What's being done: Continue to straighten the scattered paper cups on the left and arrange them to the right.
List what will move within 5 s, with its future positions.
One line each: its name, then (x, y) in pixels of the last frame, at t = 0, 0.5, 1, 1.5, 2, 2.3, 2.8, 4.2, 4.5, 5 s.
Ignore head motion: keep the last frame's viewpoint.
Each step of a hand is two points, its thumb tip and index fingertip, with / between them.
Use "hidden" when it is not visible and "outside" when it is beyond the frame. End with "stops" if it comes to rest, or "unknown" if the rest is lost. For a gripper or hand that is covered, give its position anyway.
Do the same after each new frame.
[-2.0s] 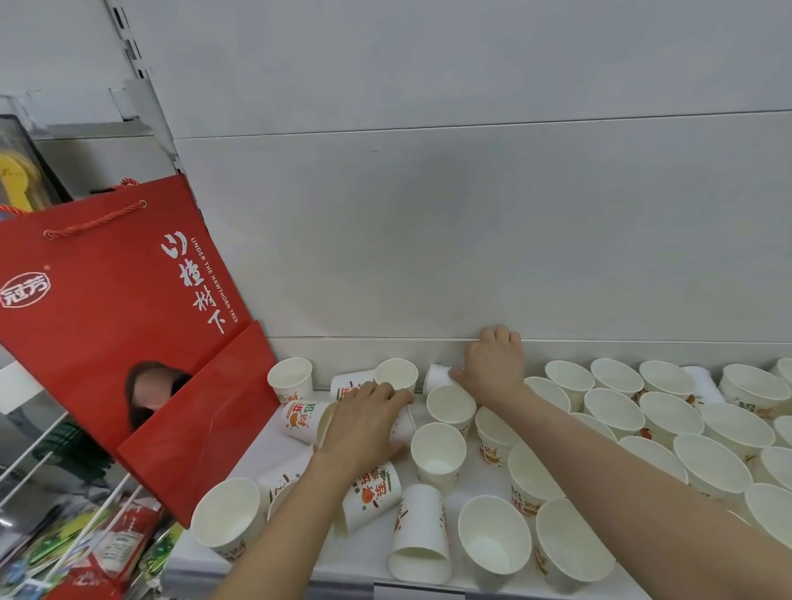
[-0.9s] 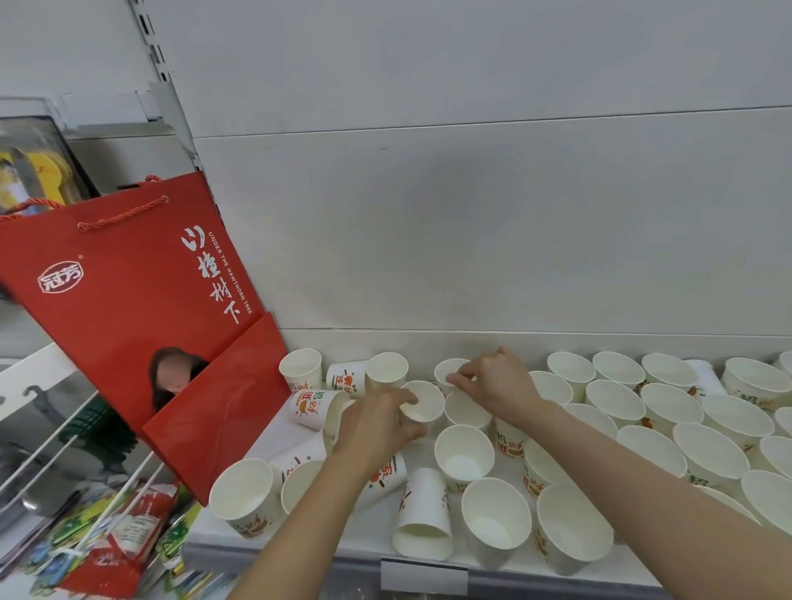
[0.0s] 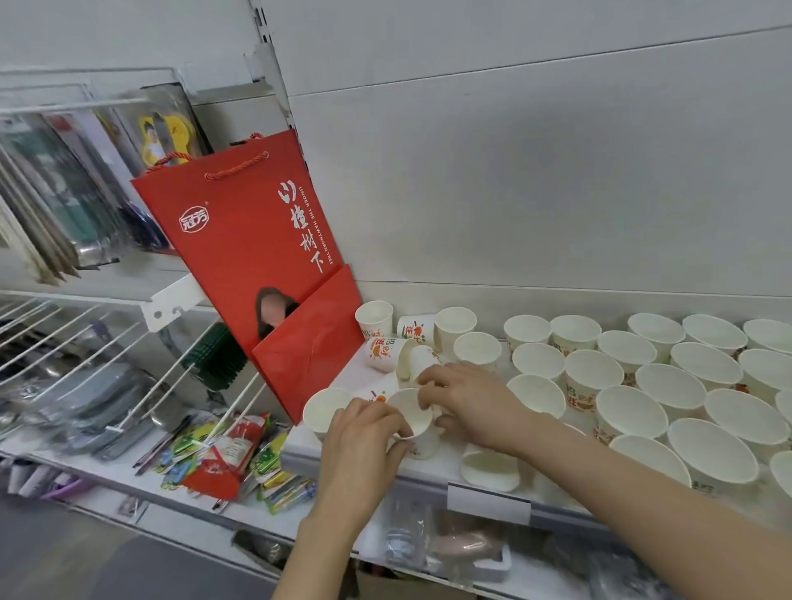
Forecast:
white printed paper cup: (386, 353) (386, 353) (386, 353) (386, 353) (386, 353) (386, 353) (386, 353) (379, 344) (365, 351) (365, 351)
white printed paper cup: (418, 362) (418, 362) (418, 362) (418, 362) (418, 362) (418, 362) (418, 362) (435, 342) (424, 336) (434, 362)
white printed paper cup: (415, 418) (438, 399) (465, 395) stops
white printed paper cup: (374, 388) (374, 388) (374, 388) (383, 391) (390, 393) (394, 378) (388, 390) stops
white printed paper cup: (394, 421) (400, 419) (420, 410) (427, 419) stops
white printed paper cup: (490, 466) (490, 466) (490, 466) (498, 436) (497, 445) (490, 444) (511, 437) stops
left hand: (412, 451)/(407, 439) (398, 452)/(395, 441) (432, 453)/(428, 411) (415, 429)/(401, 381) (386, 395)/(409, 378) (393, 387)/(387, 385) (397, 384)/(389, 369) (394, 367)/(392, 324) (397, 325)/(396, 299) (428, 341)/(436, 309)
right hand: (446, 425)/(426, 405) (456, 405)/(449, 398) (455, 400)/(469, 386) (526, 503)/(491, 479) (528, 499)/(502, 480) (524, 457)/(523, 458) (507, 458)/(521, 462) (430, 363)/(462, 329) (434, 349)/(429, 310) (419, 381)/(431, 336)

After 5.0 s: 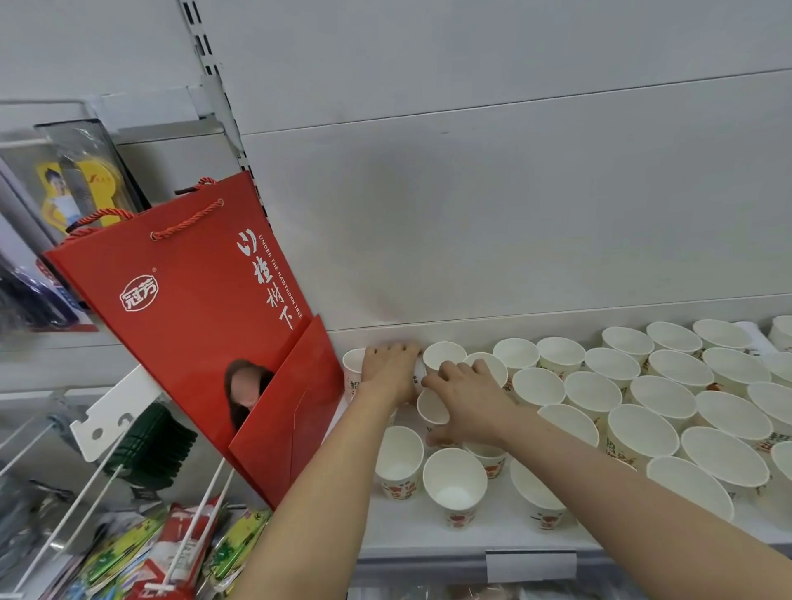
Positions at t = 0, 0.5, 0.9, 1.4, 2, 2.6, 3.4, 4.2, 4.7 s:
white printed paper cup: (488, 369) (488, 369) (490, 387) hidden hidden (481, 391) stops
left hand: (416, 386)/(417, 348) (418, 379)/(399, 347) (373, 362)/(366, 328) (333, 383)/(358, 349) (348, 387)/(363, 349) (351, 390)/(357, 341) (368, 414)/(361, 365) (374, 436)/(379, 385) (358, 445)/(361, 392)
right hand: (423, 436)/(425, 382) (428, 436)/(431, 380) (472, 379)/(467, 363) (424, 376)/(416, 350) (399, 384)/(414, 358) (404, 365)/(416, 340) (430, 362)/(461, 354) (426, 405)/(409, 374) (392, 474)/(387, 417)

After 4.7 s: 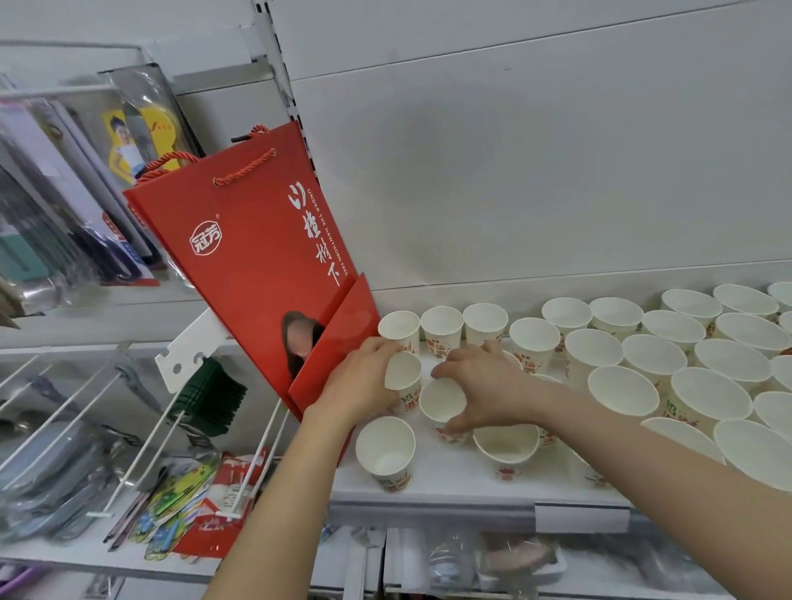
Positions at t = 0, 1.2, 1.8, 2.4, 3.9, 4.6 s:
white printed paper cup: (402, 379) (391, 362) stops
white printed paper cup: (543, 405) (543, 405) (543, 405) (543, 405) (498, 405) (494, 408)
white printed paper cup: (444, 407) (440, 361) stops
white printed paper cup: (506, 448) (506, 448) (502, 440) (450, 423) (433, 403) (433, 403)
white printed paper cup: (386, 452) (390, 439) (384, 415) (385, 412) (384, 401) (384, 401)
white printed paper cup: (601, 448) (601, 448) (601, 448) (601, 448) (568, 452) (559, 449)
left hand: (404, 399)/(406, 349) (410, 460)/(391, 389) (398, 438)/(396, 390) (395, 426)/(379, 364) (474, 431)/(480, 429) (571, 478)/(580, 393)
right hand: (440, 427)/(433, 373) (478, 389)/(498, 357) (498, 451)/(480, 376) (447, 435)/(445, 383) (561, 477)/(565, 395) (592, 414)/(618, 362)

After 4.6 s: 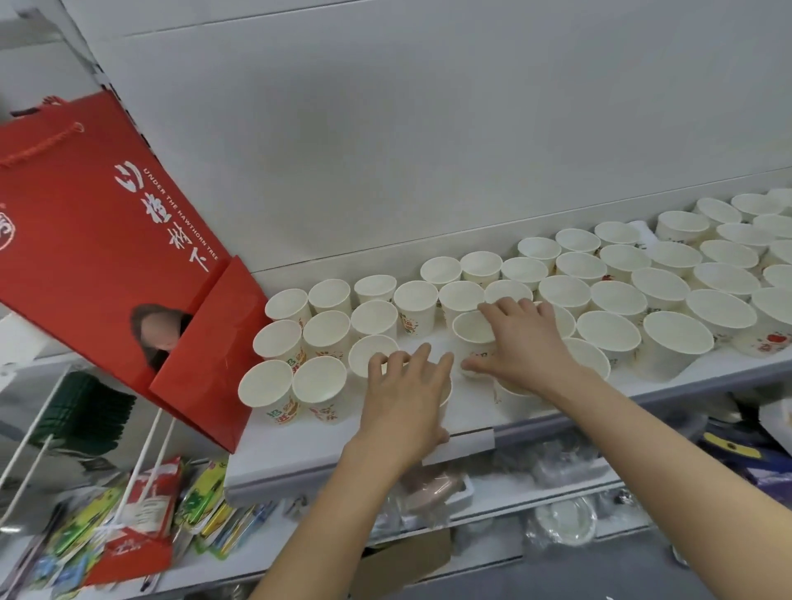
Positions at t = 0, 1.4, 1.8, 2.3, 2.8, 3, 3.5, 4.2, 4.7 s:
white printed paper cup: (441, 272) (441, 272) (441, 272) (441, 272) (441, 272) (441, 272) (448, 279) (423, 288) (423, 288)
white printed paper cup: (460, 299) (460, 299) (460, 299) (460, 299) (463, 308) (456, 305) (467, 332) stops
white printed paper cup: (416, 306) (416, 306) (416, 306) (416, 306) (424, 316) (432, 349) (426, 355) stops
white printed paper cup: (475, 336) (318, 416) (326, 413) (317, 414) (308, 415) stops
white printed paper cup: (433, 391) (264, 425) (269, 425) (256, 428) stops
white printed paper cup: (481, 267) (481, 267) (481, 267) (481, 267) (481, 267) (481, 267) (481, 267) (458, 277) (460, 276)
left hand: (446, 413)/(446, 339) (295, 450)/(257, 364) (300, 452)/(257, 363) (398, 344)/(387, 304) (409, 318)/(411, 324) (428, 350)/(422, 351) (441, 279)/(445, 275) (383, 292)/(380, 293) (419, 294)/(419, 278)
right hand: (460, 356)/(481, 307) (296, 442)/(329, 374) (305, 447)/(338, 371) (500, 366)/(507, 340) (494, 327)/(486, 310) (478, 327)/(467, 319) (473, 296)/(474, 294) (469, 280)/(463, 286) (472, 276)/(467, 285)

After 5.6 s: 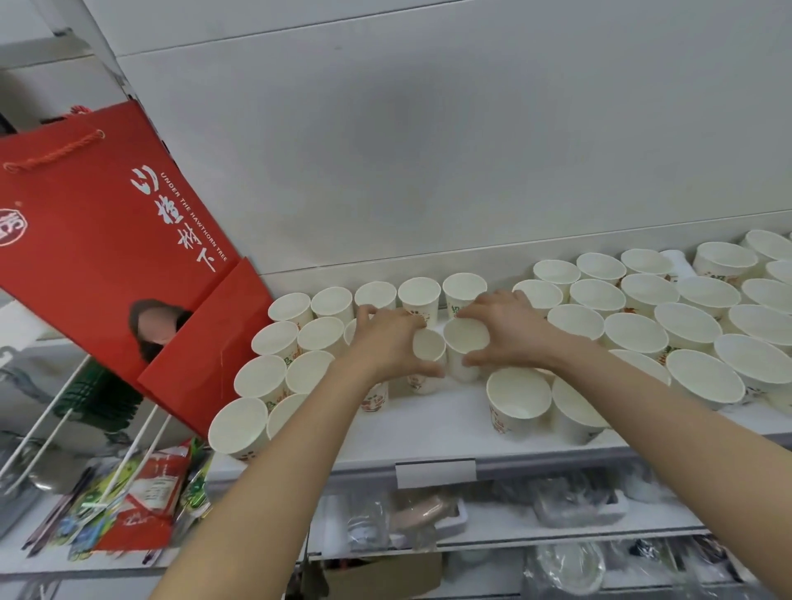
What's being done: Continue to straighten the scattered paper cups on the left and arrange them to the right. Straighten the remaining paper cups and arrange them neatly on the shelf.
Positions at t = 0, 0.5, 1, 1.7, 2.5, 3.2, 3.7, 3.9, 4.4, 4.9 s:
white printed paper cup: (465, 346) (463, 338) (468, 332) (464, 322) stops
white printed paper cup: (426, 359) (421, 345) (430, 330) (415, 325) stops
white printed paper cup: (517, 398) (517, 398) (517, 398) (451, 383) (435, 378) (434, 368) stops
white printed paper cup: (579, 409) (579, 409) (579, 409) (580, 412) (492, 385) (483, 361) stops
white printed paper cup: hidden hidden hidden (760, 511) (760, 511) (760, 511) (692, 464) (689, 445) (443, 453) (366, 431)
white printed paper cup: hidden hidden hidden (704, 394) (704, 394) (704, 394) (697, 392) (695, 391) (697, 390) (444, 419)
left hand: (447, 370)/(424, 330) (425, 357)/(422, 319) (465, 343)/(440, 299) (466, 401)/(437, 351) (448, 401)/(436, 336) (453, 376)/(430, 336) (642, 437)/(585, 368) (636, 436)/(614, 416) (451, 434)/(428, 446) (392, 438)/(365, 419)
right hand: (458, 359)/(455, 311) (467, 350)/(466, 311) (475, 327)/(489, 292) (580, 451)/(574, 369) (472, 401)/(485, 351) (489, 398)/(489, 369) (671, 392)/(675, 359) (701, 402)/(719, 372) (681, 403)/(707, 407) (430, 439)/(458, 410)

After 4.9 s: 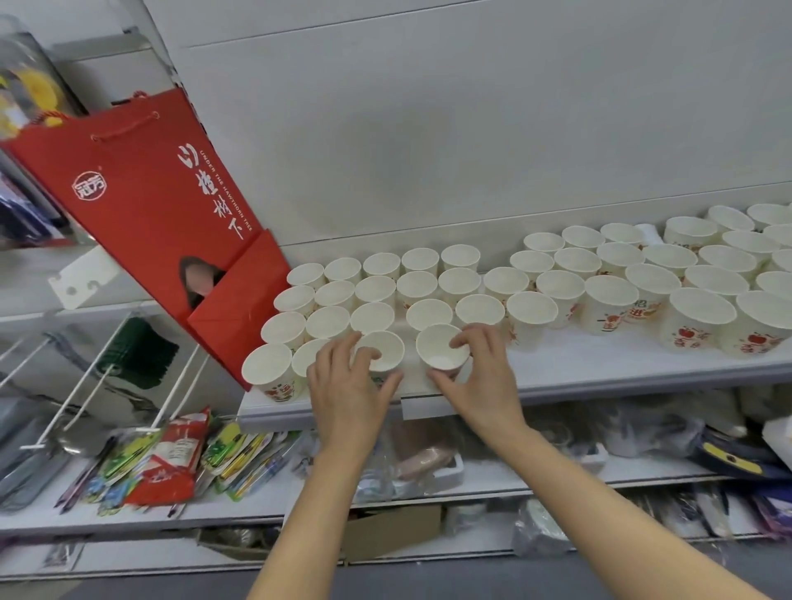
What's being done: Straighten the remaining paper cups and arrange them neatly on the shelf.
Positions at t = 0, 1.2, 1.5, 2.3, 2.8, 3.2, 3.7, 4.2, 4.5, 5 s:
white printed paper cup: (505, 283) (505, 283) (505, 283) (505, 283) (505, 283) (526, 303) (527, 315) stops
white printed paper cup: (531, 317) (531, 317) (532, 317) (490, 348) (485, 355) stops
white printed paper cup: (379, 355) (360, 357) stops
white printed paper cup: (559, 292) (559, 292) (559, 292) (559, 292) (564, 290) (575, 305) (595, 321) stops
white printed paper cup: (531, 264) (531, 264) (531, 264) (531, 264) (531, 264) (531, 264) (544, 268) (518, 263) (519, 259) (532, 245)
white printed paper cup: (543, 244) (543, 244) (543, 244) (543, 244) (543, 244) (543, 244) (543, 244) (546, 255) (547, 255) (559, 248)
white printed paper cup: (577, 262) (577, 262) (577, 262) (577, 262) (577, 262) (577, 262) (577, 262) (577, 262) (577, 262) (609, 265)
left hand: (399, 373)/(376, 358) (443, 375)/(428, 318) (467, 360)/(448, 301) (466, 369)/(453, 305) (513, 314)/(494, 270) (523, 304)/(517, 308) (553, 273)/(539, 269) (523, 268)/(516, 263) (515, 263)/(512, 261) (546, 297)/(539, 289)
right hand: (430, 372)/(454, 347) (448, 381)/(467, 328) (538, 332)/(560, 294) (495, 370)/(506, 364) (560, 313)/(569, 289) (583, 320)/(580, 316) (582, 241)/(577, 240) (552, 255)/(550, 259) (558, 256)/(552, 260) (586, 245)/(588, 247)

